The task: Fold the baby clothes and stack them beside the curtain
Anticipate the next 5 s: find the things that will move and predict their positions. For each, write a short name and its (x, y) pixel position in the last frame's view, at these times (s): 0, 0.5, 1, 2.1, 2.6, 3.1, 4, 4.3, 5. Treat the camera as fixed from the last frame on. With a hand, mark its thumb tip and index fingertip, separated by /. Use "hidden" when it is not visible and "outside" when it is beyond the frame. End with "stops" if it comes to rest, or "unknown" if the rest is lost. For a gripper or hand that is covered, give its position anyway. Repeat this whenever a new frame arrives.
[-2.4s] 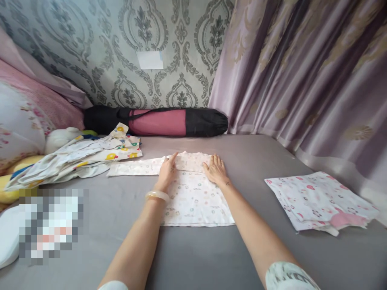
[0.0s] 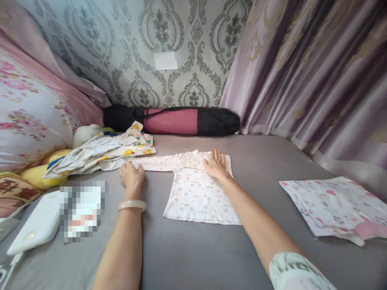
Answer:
left hand: (140, 166)/(133, 162) (136, 167)/(128, 167) (130, 158)/(130, 158) (160, 130)/(167, 128) (196, 147)/(200, 148) (185, 163)/(185, 155) (199, 163)/(196, 158) (198, 162)/(189, 156) (193, 164)/(188, 157)
right hand: (206, 160)/(213, 152) (196, 161)/(198, 150) (175, 162)/(179, 155) (221, 161)/(209, 160) (224, 155)/(211, 156) (220, 160)/(220, 154) (204, 167)/(203, 160) (214, 166)/(218, 159) (217, 165)/(218, 160)

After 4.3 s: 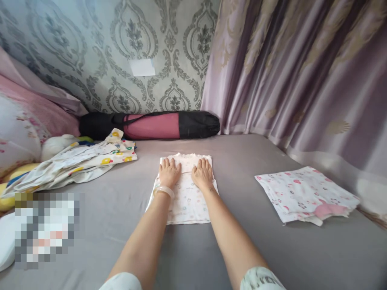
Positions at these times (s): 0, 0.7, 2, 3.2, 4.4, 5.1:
left hand: (180, 164)/(172, 158) (175, 167)/(170, 160) (177, 171)/(176, 162) (160, 225)/(162, 214) (157, 213)/(159, 209) (141, 222)/(159, 214)
right hand: (195, 166)/(200, 159) (197, 166)/(200, 160) (196, 171)/(192, 163) (211, 225)/(205, 215) (216, 216)/(214, 216) (240, 218)/(217, 213)

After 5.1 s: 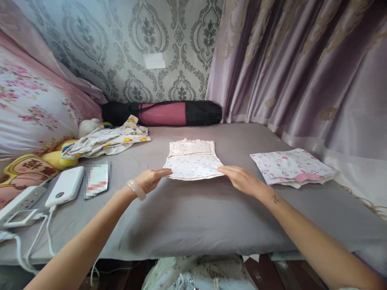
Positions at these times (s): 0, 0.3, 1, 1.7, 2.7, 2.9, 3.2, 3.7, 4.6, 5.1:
pale pink patterned baby shirt: (192, 160) (194, 178) (194, 164) stops
left hand: (160, 177)/(172, 174) (158, 197)/(171, 195) (169, 155)/(169, 157) (171, 153)/(170, 152) (170, 149)/(165, 147) (186, 153)/(182, 145) (191, 158)/(189, 151) (191, 158)/(189, 153) (190, 158)/(181, 152) (181, 156)/(173, 151)
right hand: (233, 176)/(216, 173) (240, 197)/(223, 196) (220, 154)/(220, 159) (217, 150)/(218, 152) (220, 149)/(221, 152) (206, 150)/(206, 143) (194, 160)/(191, 152) (194, 160)/(191, 153) (200, 157)/(202, 150) (208, 155)/(212, 149)

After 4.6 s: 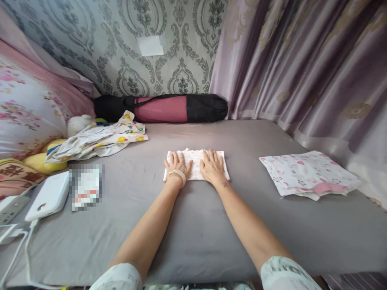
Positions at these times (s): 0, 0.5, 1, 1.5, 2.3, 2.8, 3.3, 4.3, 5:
left hand: (191, 161)/(181, 153) (182, 159)/(172, 152) (179, 159)/(170, 154) (180, 160)/(172, 154) (12, 138)/(60, 101) (161, 140)/(164, 142) (161, 163)/(162, 160) (154, 158)/(159, 156) (191, 159)/(190, 153)
right hand: (202, 161)/(205, 151) (211, 158)/(217, 150) (213, 159)/(219, 151) (207, 160)/(212, 152) (197, 162)/(201, 153) (191, 160)/(195, 151) (180, 161)/(184, 151) (161, 166)/(164, 155) (193, 163)/(192, 153)

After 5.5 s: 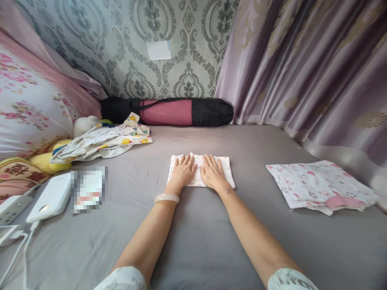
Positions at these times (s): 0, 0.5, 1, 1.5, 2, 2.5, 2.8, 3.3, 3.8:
pale pink patterned baby shirt: (201, 171) (200, 170) (200, 171) (201, 171) (200, 171) (200, 171) (200, 171) (199, 152) (198, 169)
left hand: (195, 165)/(193, 157) (192, 166)/(188, 158) (189, 170)/(185, 160) (195, 173)/(192, 160) (196, 169)/(196, 163) (183, 159)/(183, 156) (182, 159)/(182, 158) (177, 138)/(175, 140) (169, 175)/(179, 171)
right hand: (202, 167)/(203, 156) (206, 166)/(208, 156) (214, 167)/(218, 157) (208, 170)/(210, 159) (207, 168)/(205, 161) (215, 159)/(213, 157) (216, 160)/(214, 158) (221, 143)/(221, 142) (228, 177)/(218, 179)

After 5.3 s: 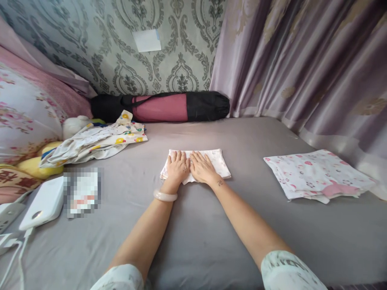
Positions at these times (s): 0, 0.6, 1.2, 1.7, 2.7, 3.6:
left hand: (188, 160)/(185, 153) (194, 162)/(191, 154) (186, 159)/(181, 152) (177, 158)/(174, 151) (164, 148)/(164, 144) (162, 152)/(166, 146)
right hand: (191, 164)/(190, 155) (198, 162)/(197, 153) (209, 158)/(213, 150) (215, 157)/(219, 150) (187, 163)/(191, 154) (164, 162)/(166, 153)

